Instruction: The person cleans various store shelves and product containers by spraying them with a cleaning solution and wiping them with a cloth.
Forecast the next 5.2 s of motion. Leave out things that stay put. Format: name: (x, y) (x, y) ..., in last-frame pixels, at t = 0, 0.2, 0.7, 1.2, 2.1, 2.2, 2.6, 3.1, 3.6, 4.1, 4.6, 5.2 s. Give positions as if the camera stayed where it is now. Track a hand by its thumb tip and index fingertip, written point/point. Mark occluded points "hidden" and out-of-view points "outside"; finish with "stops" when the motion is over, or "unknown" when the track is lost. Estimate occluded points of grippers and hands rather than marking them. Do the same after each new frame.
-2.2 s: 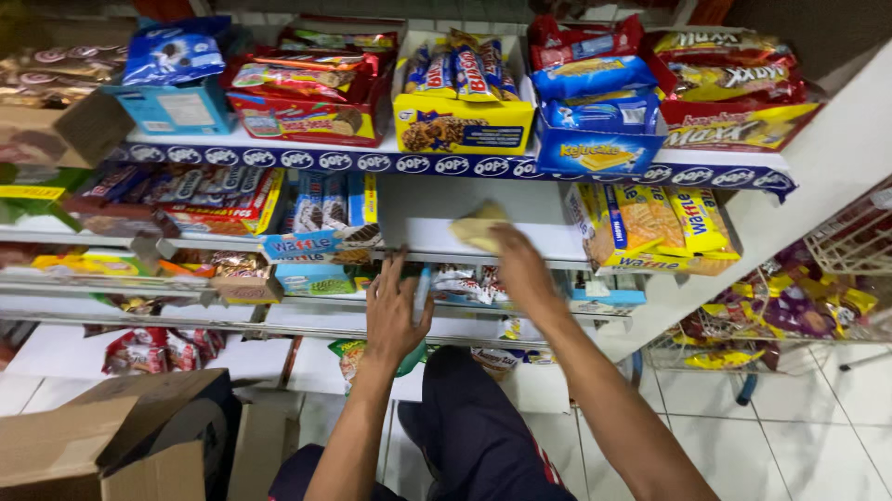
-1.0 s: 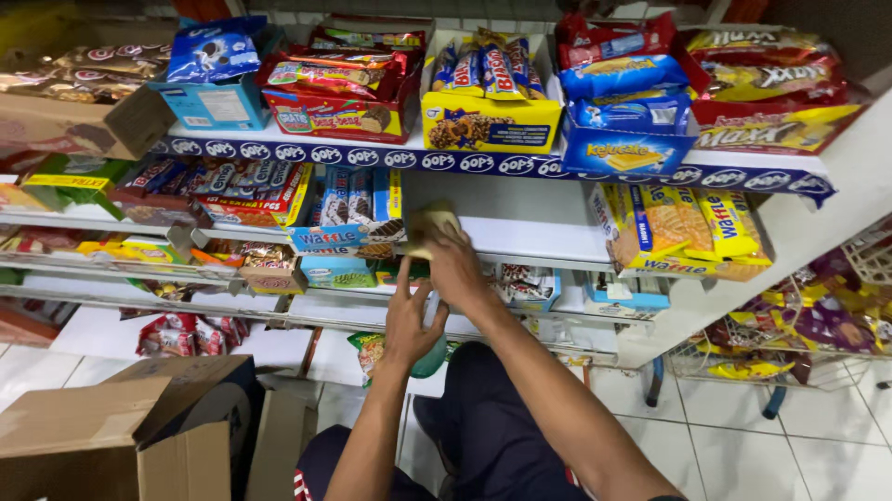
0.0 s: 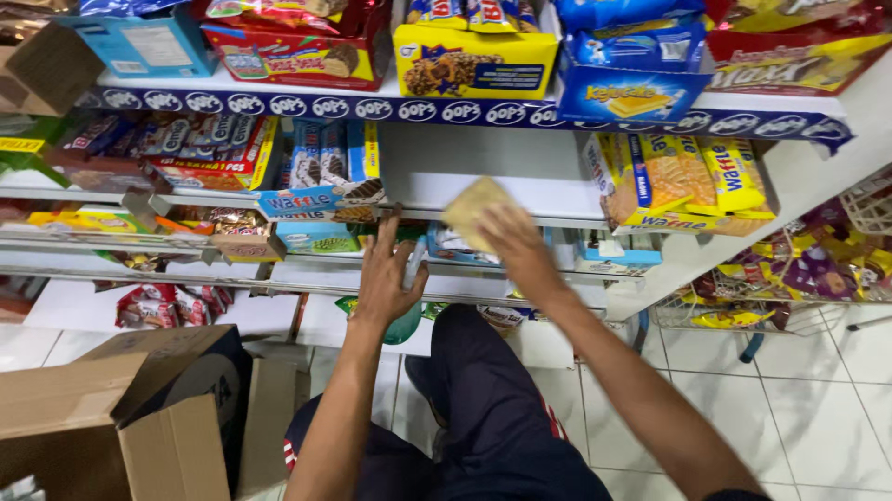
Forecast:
yellow cleaning cloth: (481, 214) (509, 211) (443, 209) (439, 207) (493, 224) (538, 224) (472, 224) (535, 230) (565, 232) (479, 203) (448, 199) (546, 194)
teal spray bottle: (401, 309) (405, 300) (399, 296) (412, 298) (433, 296) (435, 293) (438, 309) (439, 308) (441, 308) (437, 300) (425, 285) (419, 287)
left hand: (420, 270)/(415, 246) (420, 261)/(415, 237) (413, 252)/(405, 236) (427, 253)/(418, 237) (452, 252)/(443, 242) (452, 250)/(446, 237) (457, 261)/(450, 242) (456, 264)/(449, 249) (457, 265)/(451, 252) (452, 265)/(448, 248) (432, 249)/(421, 230) (426, 248)/(417, 235)
right hand: (507, 249)/(478, 222) (529, 246)/(501, 221) (469, 244)/(444, 219) (460, 245)/(435, 222) (510, 257)/(491, 232) (548, 255)/(534, 230) (483, 266)/(465, 237) (532, 263)/(515, 232) (569, 264)/(554, 231) (499, 233)/(472, 202) (457, 238)/(431, 208) (552, 226)/(535, 195)

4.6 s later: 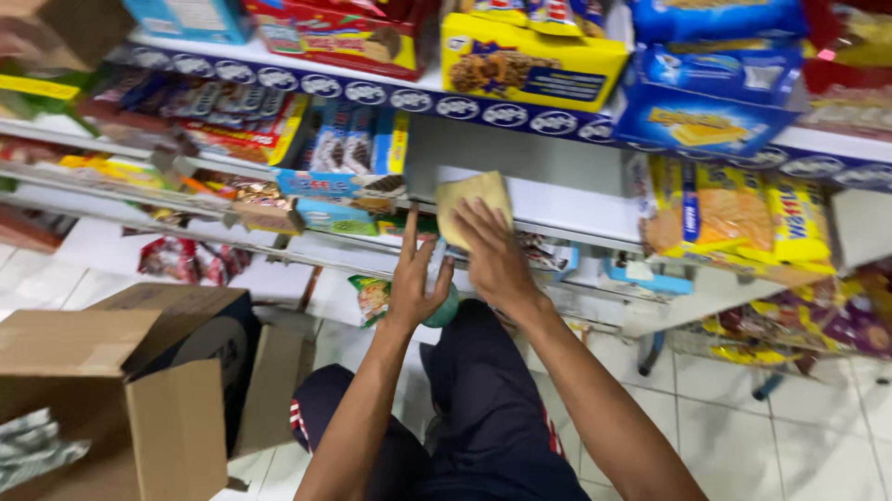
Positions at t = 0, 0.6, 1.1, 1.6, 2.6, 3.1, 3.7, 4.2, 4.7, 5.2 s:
yellow cleaning cloth: (472, 207) (578, 212) (453, 198) (512, 215) (661, 301) (537, 269) (592, 284) (770, 307) (767, 248) (616, 227)
teal spray bottle: (439, 295) (432, 296) (423, 309) (431, 308) (576, 319) (478, 302) (509, 336) (608, 338) (587, 324) (534, 334)
yellow Waffle box: (733, 216) (733, 216) (733, 216) (733, 216) (688, 205) (533, 178) (461, 182) stops
left hand: (450, 258)/(441, 237) (444, 256)/(436, 242) (442, 265)/(432, 246) (445, 265)/(439, 250) (602, 282)/(609, 270) (493, 254)/(491, 240) (515, 282)/(514, 269) (668, 263)/(651, 265) (626, 272)/(622, 252) (558, 282)/(557, 257)
right hand: (477, 249)/(453, 215) (579, 247)/(565, 212) (458, 231)/(440, 204) (518, 258)/(497, 221) (711, 265)/(702, 250) (575, 235)/(572, 232) (629, 276)/(615, 265) (802, 327)/(799, 294) (748, 268)/(764, 246) (597, 260)/(593, 238)

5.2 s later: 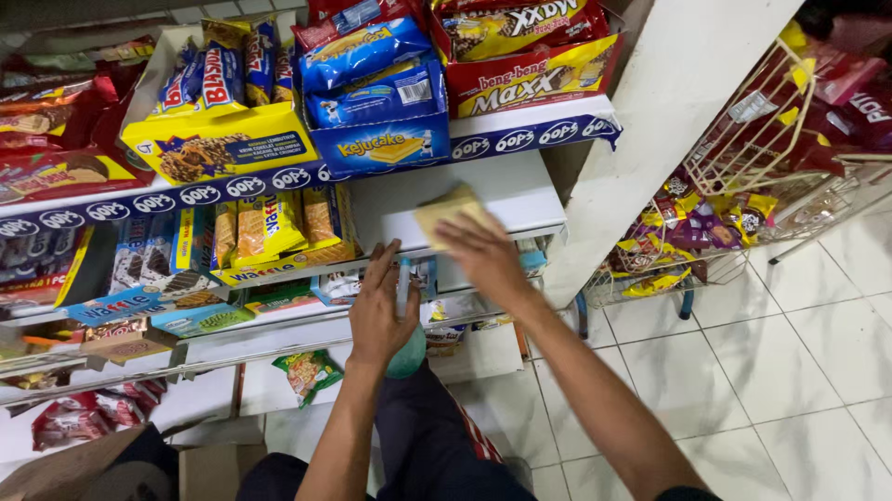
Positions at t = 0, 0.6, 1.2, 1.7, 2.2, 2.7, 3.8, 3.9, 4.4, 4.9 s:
yellow cleaning cloth: (456, 218) (427, 219) (452, 213) (521, 193) (423, 195) (490, 192) (489, 227) (539, 229) (549, 224) (565, 224)
teal spray bottle: (406, 341) (407, 338) (407, 337) (406, 337) (402, 338) (415, 342) (405, 359) (411, 354) (409, 350) (453, 338)
left hand: (413, 286)/(404, 264) (415, 280)/(406, 263) (416, 282)/(408, 270) (415, 283)/(409, 273) (415, 286)/(412, 271) (431, 287)/(418, 272) (425, 304)/(415, 289) (427, 300)/(416, 284) (426, 294)/(417, 277) (468, 288)/(459, 267)
right hand: (452, 253)/(440, 235) (426, 259)/(414, 241) (457, 248)/(441, 226) (513, 210)/(511, 193) (423, 218)/(419, 208) (480, 217)/(475, 212) (510, 259)/(497, 243) (542, 257)/(544, 240) (534, 237)/(544, 223) (549, 231)/(568, 211)

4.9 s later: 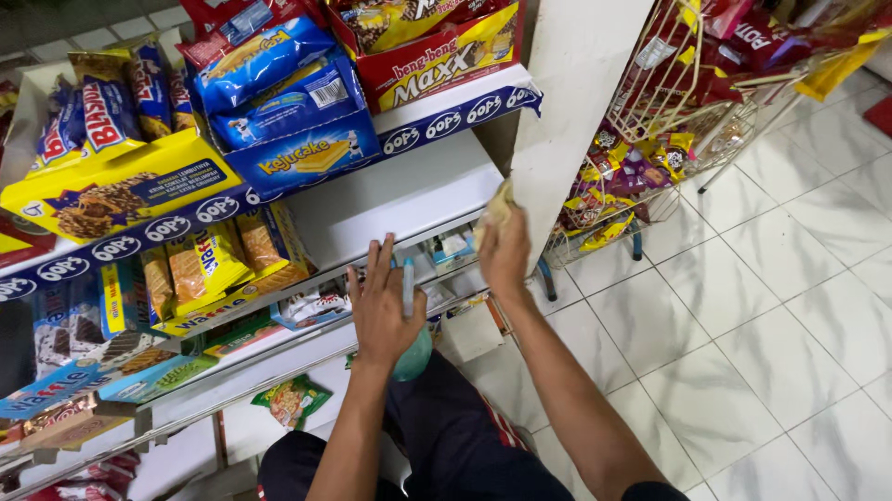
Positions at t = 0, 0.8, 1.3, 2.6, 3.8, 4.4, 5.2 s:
yellow cleaning cloth: (496, 212) (485, 222) (456, 228) (340, 260) (295, 310) (312, 320) (461, 256)
teal spray bottle: (411, 342) (390, 345) (371, 349) (339, 364) (235, 382) (279, 376) (405, 326)
yellow Waffle box: (223, 269) (223, 269) (223, 269) (223, 269) (218, 243) (236, 246) (422, 187)
white and brown chocolate Waffle box: hidden hidden hidden hidden (189, 297) (213, 295) (419, 232)
left hand: (417, 291)/(404, 272) (395, 297)/(384, 278) (381, 303)/(371, 287) (335, 326)/(323, 305) (216, 334)/(205, 320) (268, 324)/(256, 307) (410, 274)/(409, 260)
right hand: (483, 221)/(496, 199) (478, 228)/(484, 206) (449, 241)/(450, 220) (357, 287)/(330, 270) (278, 272)/(287, 221) (299, 282)/(306, 235) (461, 221)/(473, 189)

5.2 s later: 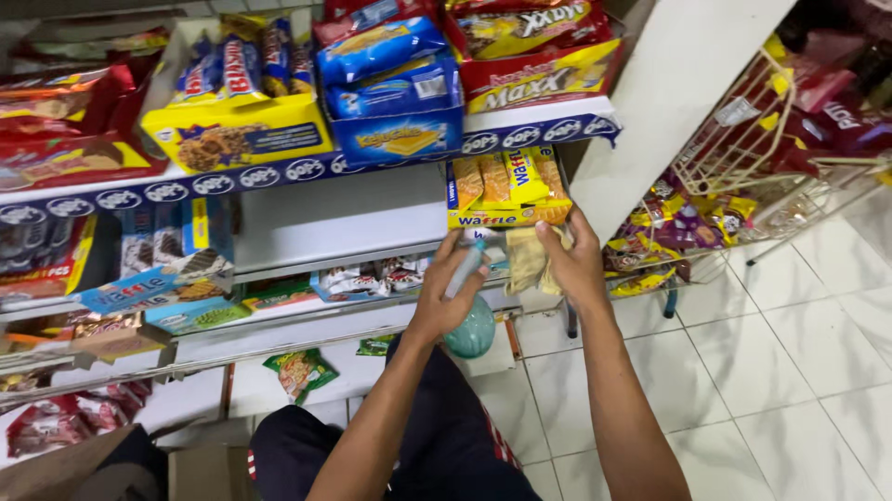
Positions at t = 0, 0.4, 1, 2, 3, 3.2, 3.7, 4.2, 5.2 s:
yellow cleaning cloth: (531, 260) (519, 257) (440, 295) (354, 348) (478, 278) (467, 279) (343, 358) (303, 358) (259, 378)
teal spray bottle: (468, 319) (466, 300) (393, 345) (337, 380) (421, 340) (419, 345) (265, 398) (234, 411) (211, 400)
yellow Waffle box: (507, 186) (497, 189) (391, 226) (428, 213) (431, 221) (422, 225) (423, 251) stops
stacked blue Waffle boxes: (164, 257) (164, 257) (164, 257) (164, 257) (164, 257) (164, 257) (164, 257) (229, 273) (198, 282)
yellow wrapped waffle bar: hidden hidden (340, 228) (319, 258) hidden hidden hidden hidden hidden
left hand: (481, 269)/(482, 255) (469, 253)/(470, 236) (395, 305)/(388, 288) (313, 325)/(310, 303) (434, 290)/(433, 277) (431, 296)/(430, 279) (220, 366)/(223, 347) (196, 362)/(203, 343) (172, 361)/(173, 344)
right hand: (539, 226)/(554, 196) (530, 218)/(533, 200) (441, 266)/(458, 230) (343, 313)/(339, 267) (482, 243)/(496, 226) (478, 243)/(482, 235) (328, 324)/(334, 278) (284, 323)/(290, 272) (243, 349)/(264, 265)

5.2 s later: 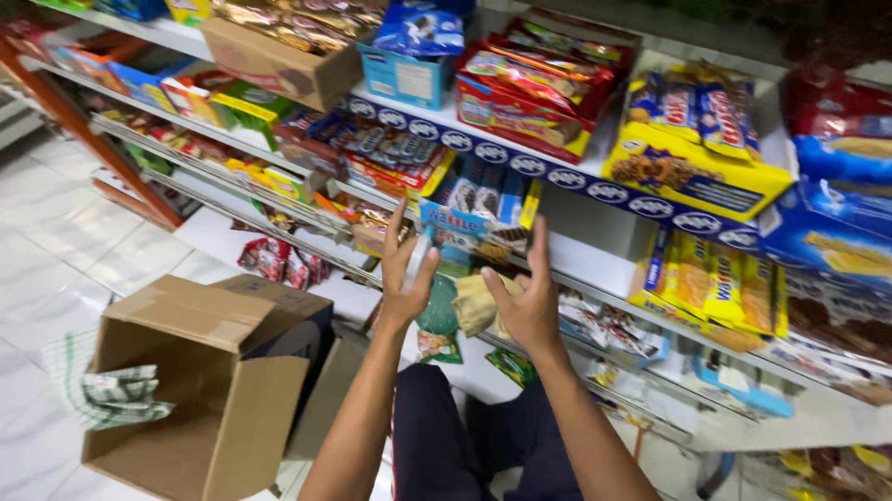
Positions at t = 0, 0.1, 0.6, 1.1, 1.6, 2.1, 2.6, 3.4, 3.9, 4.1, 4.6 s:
yellow cleaning cloth: (481, 305) (477, 317) (534, 329) (522, 345) (409, 286) (456, 220) (458, 217) (423, 231) (498, 282) (488, 280) (407, 273)
teal spray bottle: (435, 298) (425, 308) (488, 324) (497, 328) (368, 276) (399, 293) (376, 268) (363, 258) (423, 280) (421, 285) (350, 283)
stacked blue Waffle boxes: (481, 209) (481, 214) (563, 229) (603, 239) (610, 256) stops
red box of chocolate bars: (397, 159) (397, 159) (397, 159) (397, 159) (397, 159) (397, 159) (397, 159) (401, 174) (486, 199) (483, 201) (473, 206)
left hand: (434, 253)/(435, 242) (423, 254)/(426, 247) (506, 274)/(508, 267) (524, 283)/(530, 280) (364, 214)/(365, 205) (397, 235)/(407, 238) (373, 213)/(378, 209) (357, 196)/(366, 195) (433, 220)/(441, 215) (422, 225)/(432, 220) (353, 210)/(358, 223)
right hand: (486, 275)/(539, 223) (480, 278)/(539, 232) (544, 296)/(613, 261) (543, 323)/(584, 298) (405, 250)/(431, 201) (443, 235)/(450, 197) (462, 238)/(459, 212) (423, 218)/(432, 202) (497, 248)/(512, 229) (491, 255)/(507, 239) (408, 232)/(424, 234)

